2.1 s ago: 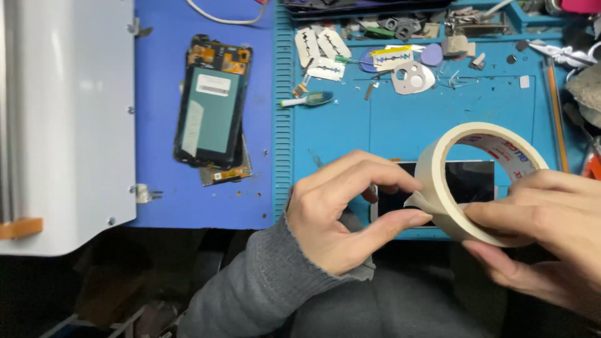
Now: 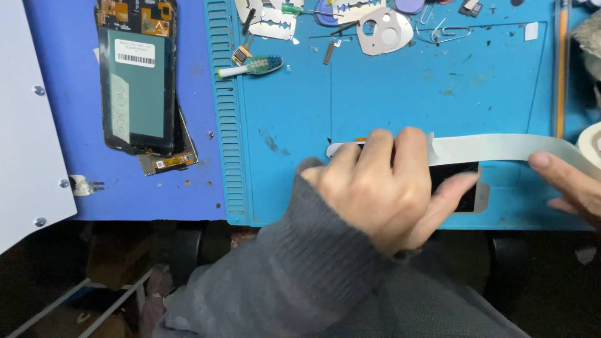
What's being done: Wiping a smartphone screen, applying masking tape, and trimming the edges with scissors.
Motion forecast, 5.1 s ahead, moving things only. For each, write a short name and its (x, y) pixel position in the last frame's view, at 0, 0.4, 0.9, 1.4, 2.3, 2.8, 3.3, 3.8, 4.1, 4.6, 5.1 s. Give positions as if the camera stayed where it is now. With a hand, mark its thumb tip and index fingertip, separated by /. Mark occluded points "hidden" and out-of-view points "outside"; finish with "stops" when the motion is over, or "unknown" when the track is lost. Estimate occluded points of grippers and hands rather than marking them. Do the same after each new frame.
roll of masking tape: (592, 148) outside (589, 147) (560, 159) (564, 154) (560, 154) (561, 155) (562, 154) (564, 155) (559, 156) (559, 150)
left hand: (480, 171)/(400, 178) (418, 144)/(410, 177) (350, 182)/(335, 219) (319, 153)/(312, 181) (323, 144)/(316, 173) (320, 142)/(317, 180) (321, 143)/(318, 178) (321, 144)/(317, 175) (322, 148)/(320, 173) (318, 146)/(317, 175) (309, 142)/(315, 178)
right hand: (522, 159)/(583, 134) (529, 149)/(564, 146) (511, 174)/(559, 161) (498, 167)/(555, 155) (503, 202)/(503, 162) (457, 169)/(455, 126) (466, 153)/(471, 123) (482, 156)/(487, 141) (495, 150)/(528, 177) (484, 146)/(526, 183) (482, 147)/(550, 183)

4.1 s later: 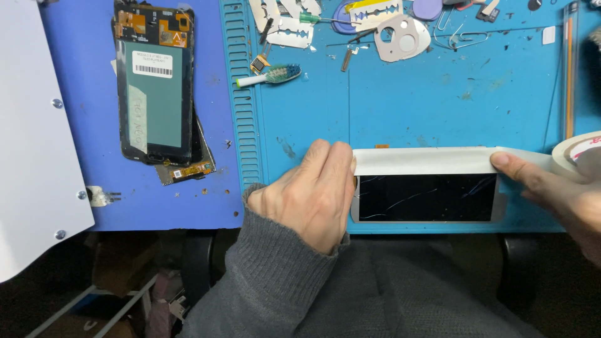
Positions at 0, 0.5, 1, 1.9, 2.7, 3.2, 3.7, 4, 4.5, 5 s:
roll of masking tape: (579, 157) (576, 157) (576, 152) outside hidden hidden outside outside outside (581, 292)
left hand: (341, 152)/(338, 178) (337, 151)/(335, 180) (327, 147)/(334, 183) (481, 287)/(420, 149) (531, 148)/(532, 163) (546, 152)/(528, 144) (546, 145)/(530, 147) (541, 150)/(538, 155) outside/(543, 273) (500, 314)/(494, 234)
right hand: (509, 152)/(542, 179) (497, 148)/(541, 185) (496, 149)/(566, 185) (552, 193)/(493, 129) (555, 138)/(597, 137) (549, 133)/(589, 153) (579, 165)/(561, 147) (578, 290)/(544, 242) (558, 310)/(573, 243) (489, 280)/(539, 210)

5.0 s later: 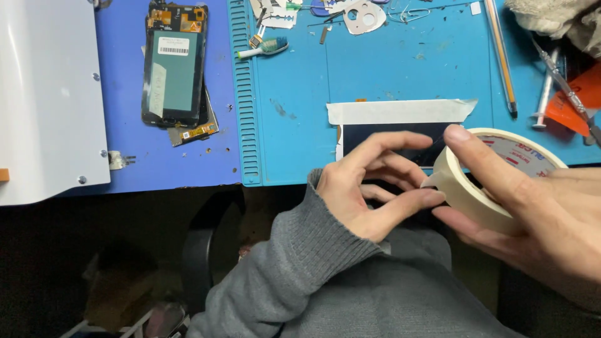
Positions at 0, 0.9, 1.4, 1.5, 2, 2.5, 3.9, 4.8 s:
roll of masking tape: (500, 178) (518, 145) (535, 126) (533, 126) (516, 126) (514, 128) (508, 127) (504, 132)
left hand: (438, 195)/(427, 143) (337, 143)/(334, 154) (328, 130)/(320, 144) (328, 131)/(320, 145) (325, 135)/(320, 146) (327, 135)/(321, 145) (324, 128)/(321, 146) (400, 196)/(365, 116)
right hand: (451, 210)/(461, 128) (506, 211)/(462, 164) (525, 138)/(513, 125) (511, 159)/(502, 163) (492, 156)/(459, 126) (492, 157)/(457, 127) (480, 152)/(453, 127) (497, 155)/(465, 114)

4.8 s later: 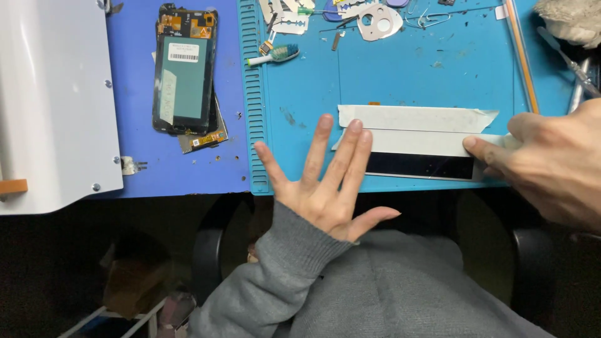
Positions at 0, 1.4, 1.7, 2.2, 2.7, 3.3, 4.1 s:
roll of masking tape: (515, 143) (584, 122) (547, 132) hidden hidden hidden outside
white-framed smartphone screen: (413, 145) (413, 145) (413, 145) (413, 145) (413, 145) (413, 145) (436, 122)
left hand: (404, 217)/(369, 132) (488, 231)/(469, 135) (497, 230)/(481, 131) (505, 231)/(493, 132) (483, 137)/(485, 139) (516, 135)/(515, 138) (497, 127)/(529, 116)
right hand: (507, 166)/(474, 122) (500, 161)/(527, 153) (500, 150)/(543, 151) (522, 148)/(545, 140) (516, 131)/(557, 152) (549, 139)/(546, 138) (531, 226)/(527, 194)

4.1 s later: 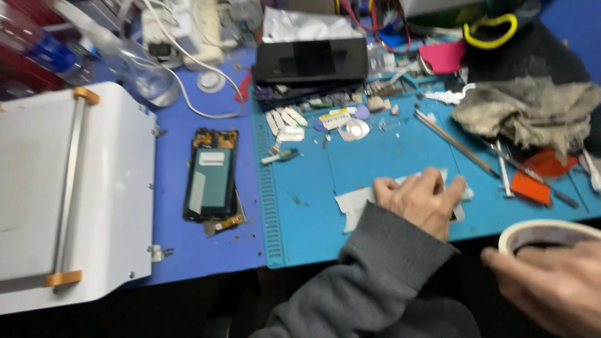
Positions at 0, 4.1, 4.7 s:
roll of masking tape: (549, 242) hidden (501, 204)
white-framed smartphone screen: (394, 202) (390, 218) (390, 218)
left hand: (440, 202)/(456, 193) (319, 240)/(314, 273) (441, 299)/(402, 230)

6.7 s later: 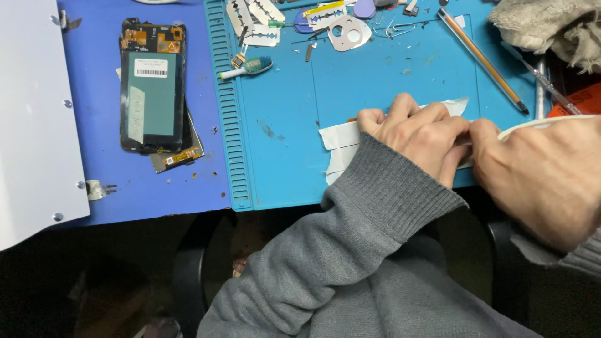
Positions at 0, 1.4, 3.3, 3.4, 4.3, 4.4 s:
roll of masking tape: (545, 127) (557, 232) hidden hidden hidden hidden
white-framed smartphone screen: (376, 143) (398, 146) (438, 135) (446, 141) (379, 302) (416, 314)
left hand: (467, 144)/(465, 140) (461, 115)/(477, 50) (469, 176)/(434, 82) (468, 171)/(445, 103) (372, 296)/(377, 233) (427, 286)/(429, 208)
right hand: (499, 140)/(507, 156) (565, 246)/(556, 195) unknown

